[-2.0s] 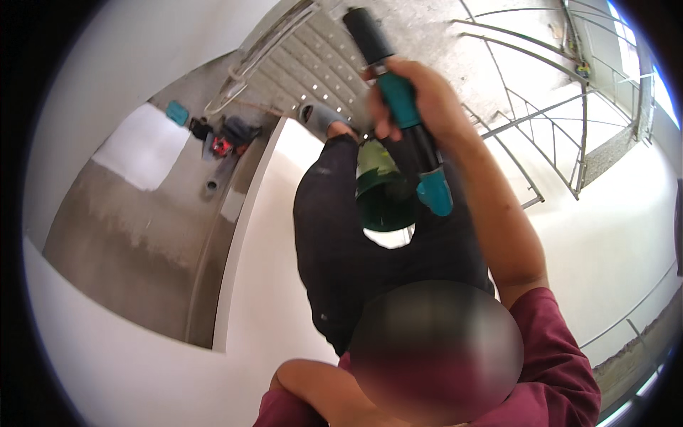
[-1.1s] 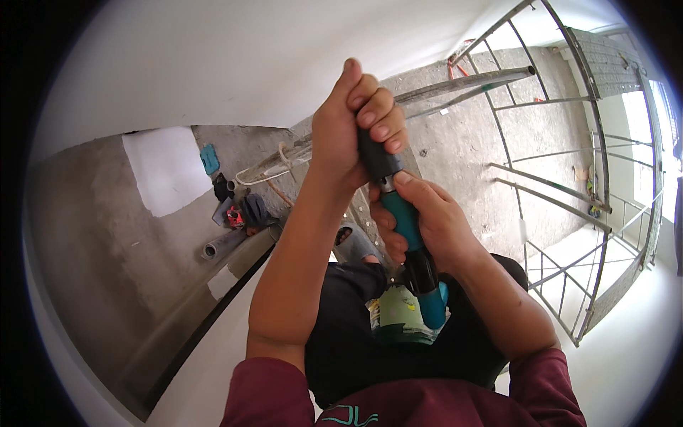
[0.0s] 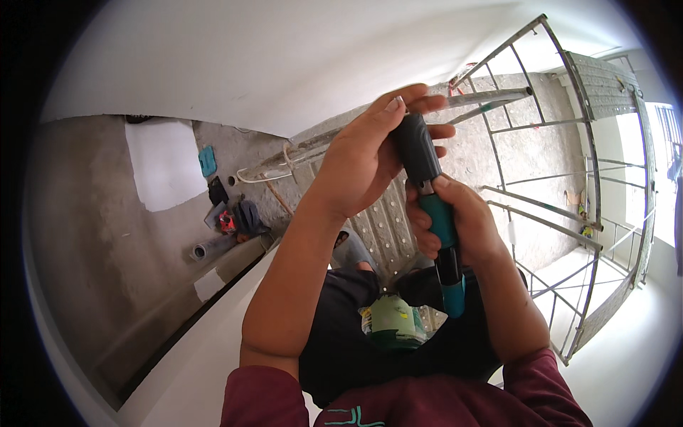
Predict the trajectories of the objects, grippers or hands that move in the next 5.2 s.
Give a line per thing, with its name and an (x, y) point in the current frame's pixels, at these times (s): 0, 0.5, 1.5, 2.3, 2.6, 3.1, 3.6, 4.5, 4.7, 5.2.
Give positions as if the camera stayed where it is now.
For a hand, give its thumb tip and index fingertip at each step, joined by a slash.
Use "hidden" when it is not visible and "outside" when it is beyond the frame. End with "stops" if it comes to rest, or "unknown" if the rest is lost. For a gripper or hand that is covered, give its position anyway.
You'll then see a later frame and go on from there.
teal and black nail gun: (441, 226) (420, 245) (422, 227) (414, 238) (429, 249) (420, 239) (427, 229) (413, 238) (417, 239) (419, 235)
black ribbed cylindrical sleeve: (416, 147) (390, 162) (383, 153) (383, 150) (388, 163) (390, 149) (381, 151) (383, 157) (387, 153) (396, 146)
left hand: (390, 95)/(424, 96) (366, 102)/(397, 100) (359, 100)/(377, 94) (367, 104)/(400, 103) (355, 97)/(396, 96) (355, 101)/(398, 106) (356, 97)/(377, 94) (365, 103)/(399, 106) (371, 106)/(409, 106) (386, 116)/(408, 101)
right hand: (439, 177)/(415, 196) (406, 197)/(401, 212) (395, 194)/(397, 191) (397, 185)/(384, 189) (414, 200)/(389, 215) (399, 186)/(396, 189) (390, 188)/(400, 181) (398, 186)/(386, 194) (405, 178)/(389, 194) (410, 177)/(391, 186)

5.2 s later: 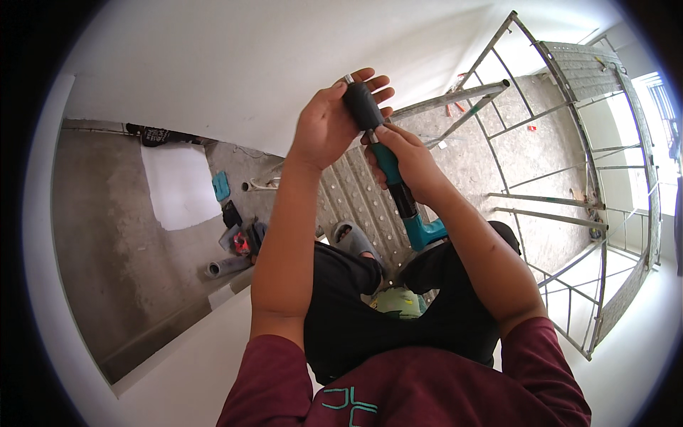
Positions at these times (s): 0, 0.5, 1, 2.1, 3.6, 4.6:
teal and black nail gun: (393, 176) (389, 180) (388, 157) (386, 168) (431, 163) (417, 161)
black ribbed cylindrical sleeve: (363, 106) (333, 102) (306, 110) (336, 108) (369, 144) (352, 130)
left hand: (348, 80)/(368, 75) (316, 73)/(329, 78) (293, 94)/(311, 89) (311, 83)/(331, 83) (414, 142)/(396, 107) (327, 78)/(362, 81)
right hand: (378, 129)/(367, 142) (364, 144)/(364, 152) (369, 154)/(369, 146) (354, 148)/(364, 137) (436, 116)/(407, 112) (401, 122)/(393, 127)

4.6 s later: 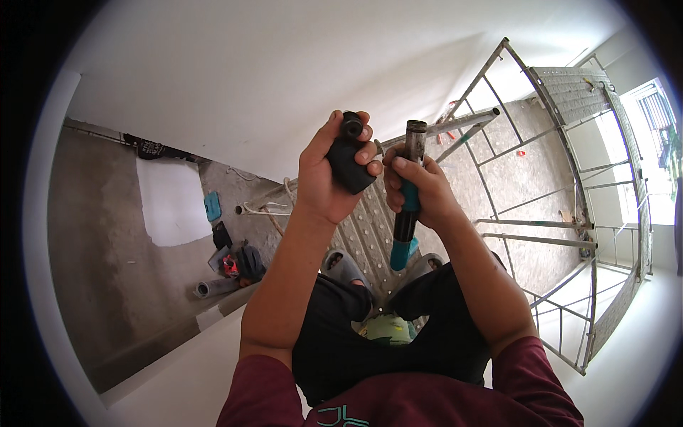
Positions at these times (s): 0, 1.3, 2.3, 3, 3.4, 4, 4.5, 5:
teal and black nail gun: (410, 195) (411, 176) (408, 187) (446, 274) (407, 409) outside outside outside
black ribbed cylindrical sleeve: (350, 164) (359, 165) (368, 166) (352, 238) (363, 358) (367, 397) (397, 408) (412, 409)
left hand: (329, 114)/(362, 117) (387, 173)/(374, 155) (361, 142)/(370, 143) (320, 216)/(338, 219) (331, 344)/(345, 330) (350, 403)/(360, 382) outside/(390, 413) outside/(425, 423)
right hand: (396, 157)/(388, 161) (382, 163)/(388, 157) (380, 176)/(391, 157) (398, 274)/(406, 253) (392, 372)/(381, 378) (387, 408)/(370, 399) (410, 409)/(402, 390) (422, 409)/(413, 384)

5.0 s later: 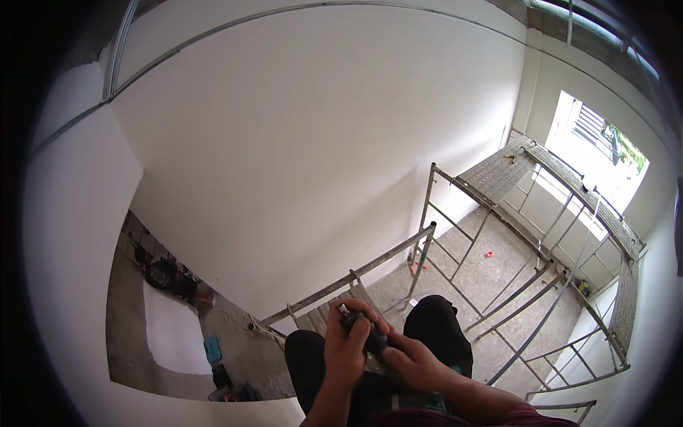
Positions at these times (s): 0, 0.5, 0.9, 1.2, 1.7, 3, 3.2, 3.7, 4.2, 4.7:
teal and black nail gun: (400, 374) (416, 367) (409, 372) (409, 372) (403, 378) (386, 378) (388, 366) (391, 352) (380, 370) (393, 372)
black ribbed cylindrical sleeve: (365, 333) (361, 328) (353, 336) (348, 337) (350, 330) (360, 332) (362, 321) (357, 320) (354, 328) (351, 336)
left hand: (364, 324)/(362, 311) (361, 327)/(339, 300) (350, 340)/(336, 301) (352, 339)/(336, 306) (334, 335)/(336, 308) (368, 318)/(357, 299) (368, 309)/(351, 295) (352, 309)/(347, 295) (334, 302)/(342, 314) (324, 309)/(334, 315)
right hand: (381, 354)/(374, 347) (375, 356)/(378, 342) (372, 358)/(360, 351) (369, 359)/(358, 345) (371, 357)/(361, 356) (385, 350)/(369, 357) (380, 340)/(371, 340) (382, 339)/(381, 338) (375, 350)/(370, 345) (378, 359)/(371, 344)

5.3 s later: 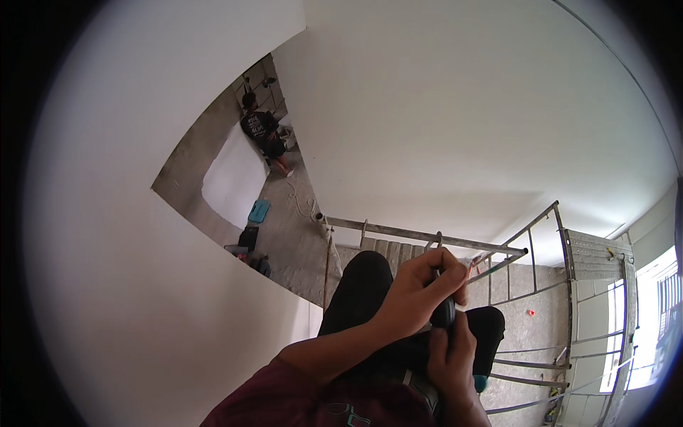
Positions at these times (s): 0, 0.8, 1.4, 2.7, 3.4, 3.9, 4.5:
teal and black nail gun: (450, 347) (426, 260) (433, 284) (422, 291) (409, 289) (421, 290) (408, 273)
black ribbed cylindrical sleeve: (443, 304) (421, 215) (426, 262) (421, 268) (414, 268) (419, 276) (416, 266)
left hand: (458, 262)/(447, 284) (418, 188)/(421, 197) (426, 253)/(430, 257) (423, 260)/(427, 267) (419, 261)/(421, 267) (420, 267)/(423, 275) (408, 241)/(407, 246)
right hand: (437, 333)/(440, 318) (418, 300)/(440, 266) (429, 304)/(438, 279) (419, 304)/(427, 284) (409, 302)/(419, 283) (416, 305)/(425, 286) (397, 289)/(408, 276)

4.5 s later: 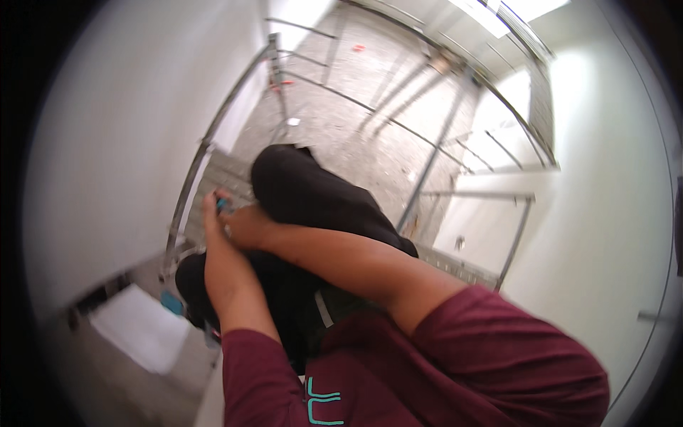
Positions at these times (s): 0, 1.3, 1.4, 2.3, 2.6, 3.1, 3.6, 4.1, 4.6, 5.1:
teal and black nail gun: (224, 210) (225, 231) (227, 231) (248, 194) (238, 186) (236, 184) (225, 215) (208, 201) (197, 204) (222, 213)
black ribbed cylindrical sleeve: (218, 197) (268, 261) (266, 260) (213, 189) (216, 188) (212, 189) (198, 203) (201, 202) (203, 202) (206, 201)
left hand: (194, 190)/(199, 193) (253, 242)/(234, 251) (253, 239)/(233, 248) (206, 166)/(213, 168) (217, 167)/(226, 164) (207, 170)/(216, 168) (201, 185)/(208, 188) (179, 196)/(184, 200) (189, 184)/(190, 188) (198, 186)/(202, 190)
right hand: (232, 247)/(220, 225) (227, 241)/(221, 241) (228, 240)/(222, 239) (270, 226)/(244, 202) (251, 212)/(231, 193) (242, 207)/(225, 190) (240, 235)/(219, 213) (224, 244)/(209, 227) (229, 242)/(221, 225) (232, 236)/(215, 213)

